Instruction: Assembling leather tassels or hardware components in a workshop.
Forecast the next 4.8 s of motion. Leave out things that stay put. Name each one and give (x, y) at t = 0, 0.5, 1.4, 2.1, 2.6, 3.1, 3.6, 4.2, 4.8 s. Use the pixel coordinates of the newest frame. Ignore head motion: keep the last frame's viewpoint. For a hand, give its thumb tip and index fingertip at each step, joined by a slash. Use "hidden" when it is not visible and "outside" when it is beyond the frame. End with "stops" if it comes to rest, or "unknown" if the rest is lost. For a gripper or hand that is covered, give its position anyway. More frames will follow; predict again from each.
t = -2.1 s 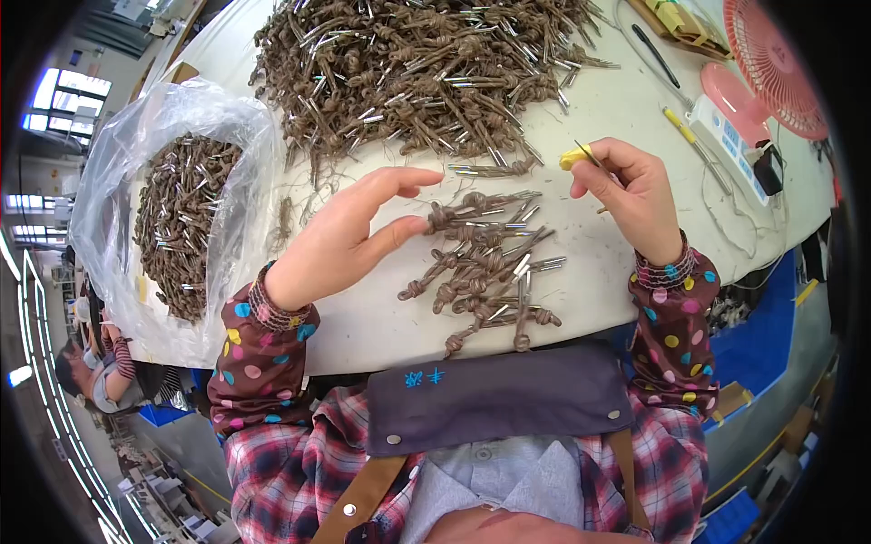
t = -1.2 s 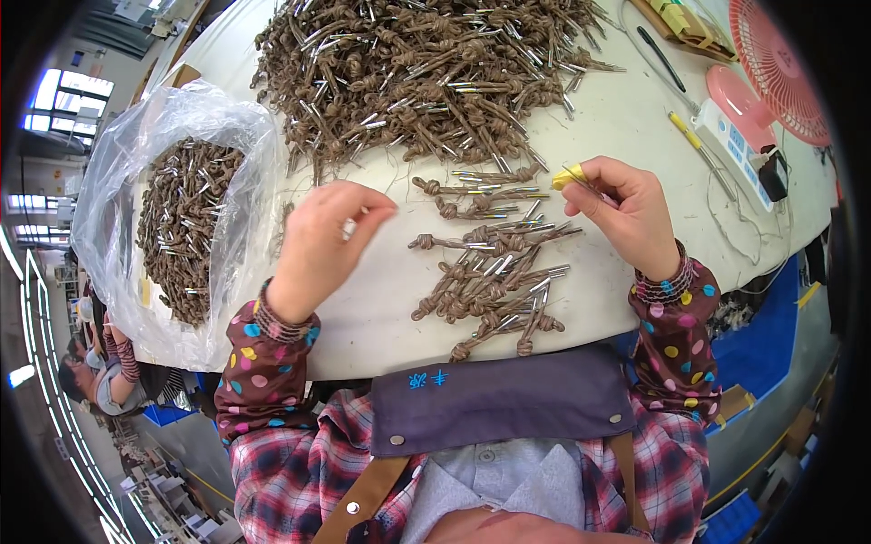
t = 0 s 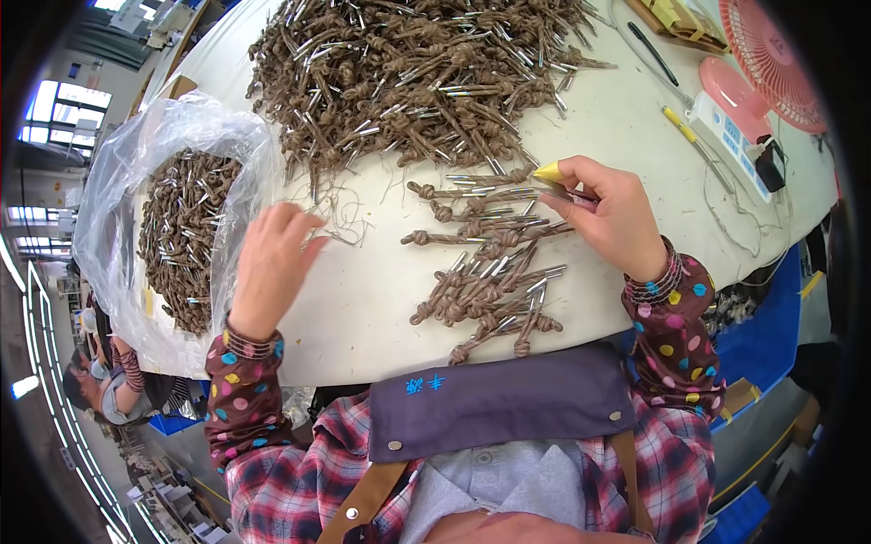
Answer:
metal thread snips: (565, 193) (573, 190) (586, 180) (583, 181) (599, 168) (593, 169) (555, 156) (604, 172) (598, 176)
bunch of brown knotted cords: (487, 272) (487, 272) (499, 266) (542, 262) (520, 247) hidden hidden hidden hidden
brown knotted cord with metal tips: hidden hidden hidden hidden hidden (314, 208) (334, 198) (301, 201) (300, 206)
left hand: (320, 240)/(316, 227) (425, 234)/(424, 216) (499, 261)/(500, 199) (523, 311)/(554, 255) (496, 260)/(529, 220) (151, 237)/(130, 207) (306, 204)/(304, 183) (309, 208)/(303, 203) (326, 203)/(338, 181)
right hand: (545, 203)/(550, 181) (552, 194)/(559, 175) (564, 187)/(573, 166) (566, 189)/(574, 169) (572, 172)/(579, 159) (569, 174)/(576, 162) (552, 169)/(560, 158) (578, 171)/(579, 162) (575, 174)/(575, 162)

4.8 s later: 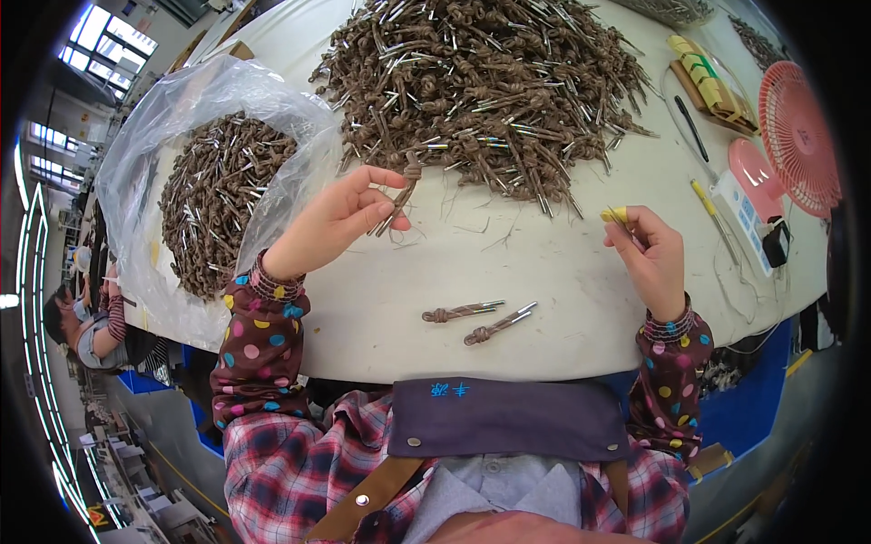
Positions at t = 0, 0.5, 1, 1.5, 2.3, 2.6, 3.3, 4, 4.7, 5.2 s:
metal thread snips: (629, 233) (524, 229) (536, 229) (528, 275) (562, 245) (566, 241) (570, 212) (582, 172) (587, 153) (502, 225)
brown knotted cord with metal tips: (460, 311) (460, 311) (460, 311) (460, 311) (462, 269) (463, 255) hidden hidden hidden hidden
brown knotted cord with metal tips: (498, 324) (498, 324) (498, 324) (498, 324) (508, 317) (465, 265) hidden hidden hidden hidden
brown knotted cord with metal tips: (399, 197) (479, 232) (489, 219) (488, 281) (505, 307) hidden hidden hidden hidden hidden
left hand: (389, 203)/(403, 186) (431, 221)/(449, 222) (458, 236)/(463, 212) (356, 208)/(352, 174) (496, 339)/(519, 284) (438, 272)/(458, 244) (600, 537)/(646, 535) (405, 174)/(382, 132) (462, 222)/(466, 184) (433, 173)/(436, 160)
right hand: (610, 227)/(612, 217) (509, 238)/(501, 202) (520, 230)/(517, 199) (514, 284)/(512, 259) (542, 251)/(552, 234) (548, 250)/(557, 234) (545, 217)/(551, 203) (566, 168)/(574, 148) (559, 152)/(565, 122) (505, 222)/(496, 187)

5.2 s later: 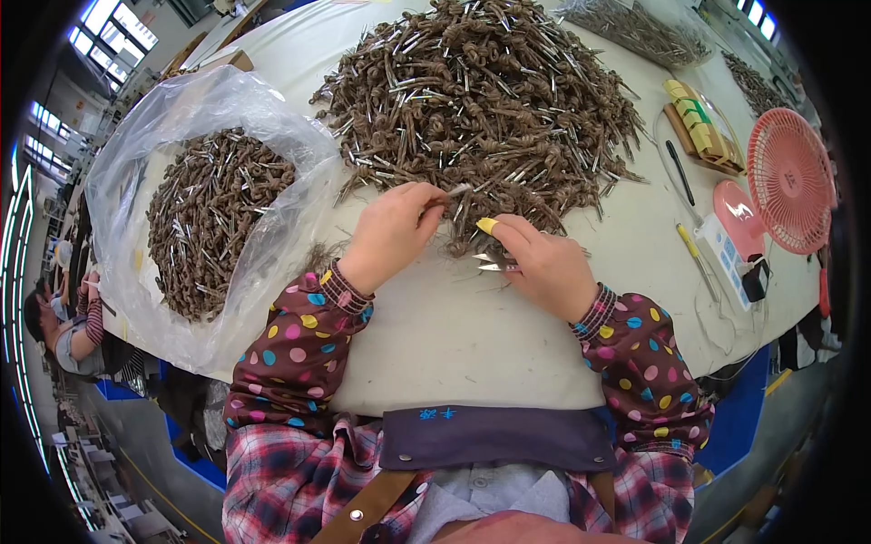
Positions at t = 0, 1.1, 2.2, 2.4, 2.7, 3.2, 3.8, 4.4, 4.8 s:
metal thread snips: (501, 267) (519, 238) (559, 221) (571, 216) (557, 219) (542, 232) (525, 236) (528, 231) (531, 222)
brown knotted cord with metal tips: (449, 199) (484, 230) (520, 227) (522, 220) (505, 223) (499, 228) (494, 240) (493, 244) (492, 235)
left hand: (436, 211)/(440, 199) (476, 243)/(481, 213) (463, 263)/(464, 261) (407, 276)/(411, 267) (469, 235)/(478, 209) (467, 219)/(468, 212) (474, 226)/(471, 219) (470, 222)/(467, 216) (462, 201)/(466, 197)
right hand: (503, 264)/(498, 230) (508, 240)/(510, 211) (532, 227)/(524, 220) (544, 216)/(535, 211) (531, 226)/(526, 217) (520, 233)/(513, 236) (511, 242)/(539, 232) (511, 236)/(530, 221) (502, 231)/(506, 222)

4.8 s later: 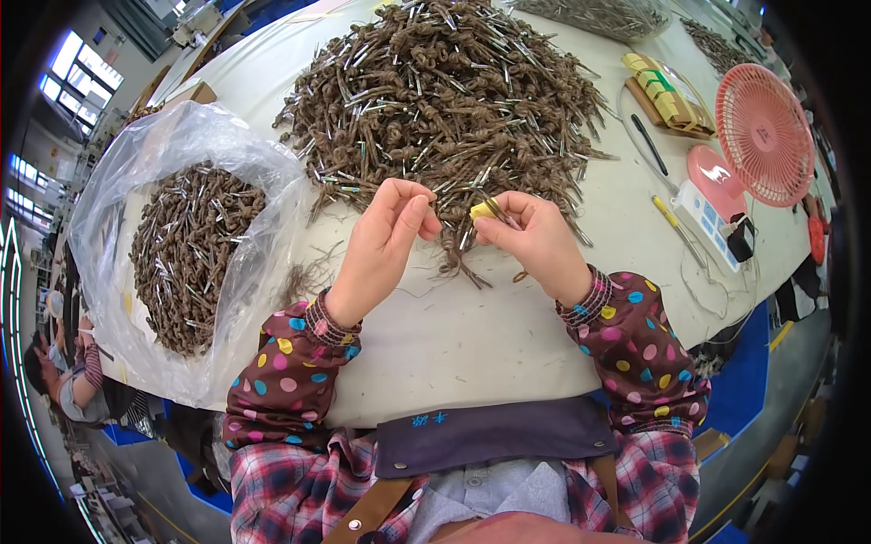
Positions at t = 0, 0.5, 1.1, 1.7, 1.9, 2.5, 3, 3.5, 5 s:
metal thread snips: (501, 215) (501, 232) (508, 220) (507, 206) (499, 212) (496, 231) (485, 238) (506, 225) (493, 239)
brown knotted cord with metal tips: (463, 234) (462, 270) (470, 225) (482, 235) (475, 238) (474, 255) (472, 264) (453, 226) (451, 224)
left hand: (427, 204)/(431, 200) (436, 261)/(446, 235) (434, 204)/(432, 189) (435, 211)/(440, 203) (438, 218)/(439, 209) (441, 224)/(438, 217) (447, 235)/(446, 230) (422, 208)/(420, 199) (446, 232)/(443, 228)
right hand: (472, 228)/(476, 218) (482, 238)/(487, 224) (481, 231)/(479, 210) (489, 221)/(479, 224) (482, 230)/(472, 240) (478, 231)/(500, 218) (471, 245)/(498, 234) (476, 234)/(487, 228) (473, 246)/(496, 239)

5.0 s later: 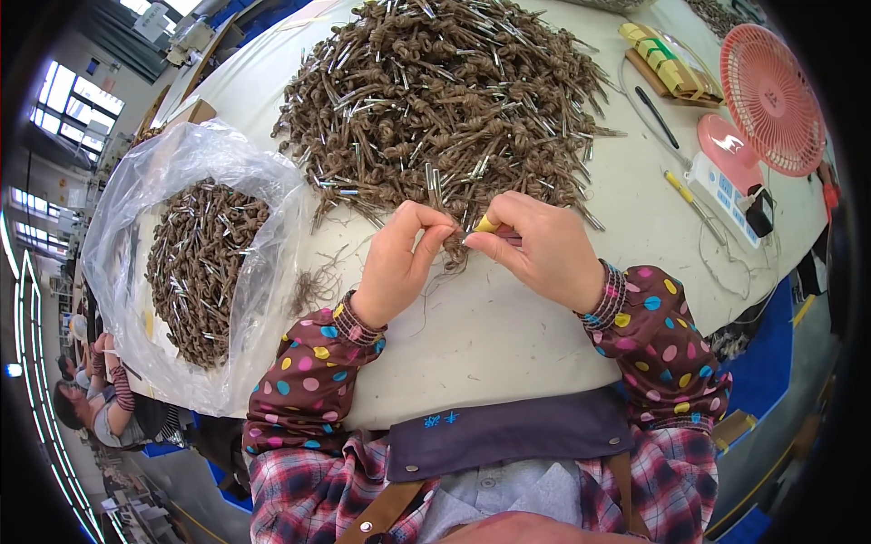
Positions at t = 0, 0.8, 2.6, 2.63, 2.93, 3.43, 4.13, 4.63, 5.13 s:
metal thread snips: (493, 234) (495, 203) (508, 199) (512, 199) (526, 192) (503, 209) (512, 206) (512, 212) (505, 233)
brown knotted cord with metal tips: (449, 222) (470, 218) (463, 239) (467, 236) (474, 215) (462, 199) (485, 221) (474, 231) (475, 260)
left hand: (445, 229)/(442, 226) (463, 243)/(461, 243) (450, 221)/(440, 191) (445, 216)/(433, 181) (458, 240)/(450, 216) (445, 228)/(433, 212) (468, 252)/(458, 230) (451, 242)/(456, 232) (467, 268)/(481, 208)
right hand: (471, 243)/(496, 233) (467, 218)/(489, 225) (473, 218)/(479, 218) (473, 217)/(479, 216) (484, 201)/(488, 199) (477, 217)/(485, 197) (483, 213)/(485, 221) (487, 219)/(491, 200) (493, 253)/(499, 235)

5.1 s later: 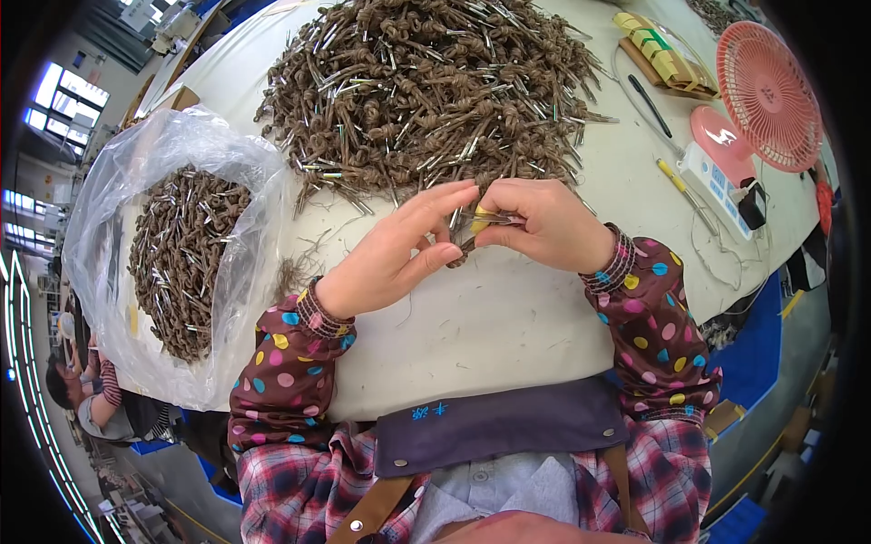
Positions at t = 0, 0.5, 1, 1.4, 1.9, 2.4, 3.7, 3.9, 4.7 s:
metal thread snips: (497, 218) (503, 216) (497, 216) (510, 189) (488, 227) (505, 215) (503, 209) (516, 193) (508, 188)
brown knotted cord with metal tips: (465, 245) (466, 258) (460, 259) (447, 231) (448, 233) (447, 236) (473, 336) stops
frayed brown knotted cord with metal tips: hidden hidden hidden hidden hidden hidden (453, 218) (463, 198) (444, 194)
left hand: (457, 253)/(472, 191) (450, 257)/(461, 245) (457, 250)/(452, 244) (436, 216)/(437, 216) (440, 222)/(436, 217) (442, 230)/(439, 228) (426, 235)/(433, 216) (412, 206)/(412, 172) (389, 183)/(380, 174)
right hand: (483, 237)/(489, 220) (481, 245)/(487, 229) (472, 238)/(479, 225) (490, 195)/(505, 162) (466, 235)/(495, 224) (474, 228)/(497, 216) (476, 225)/(469, 203) (484, 205)/(481, 197) (477, 207)/(479, 234)

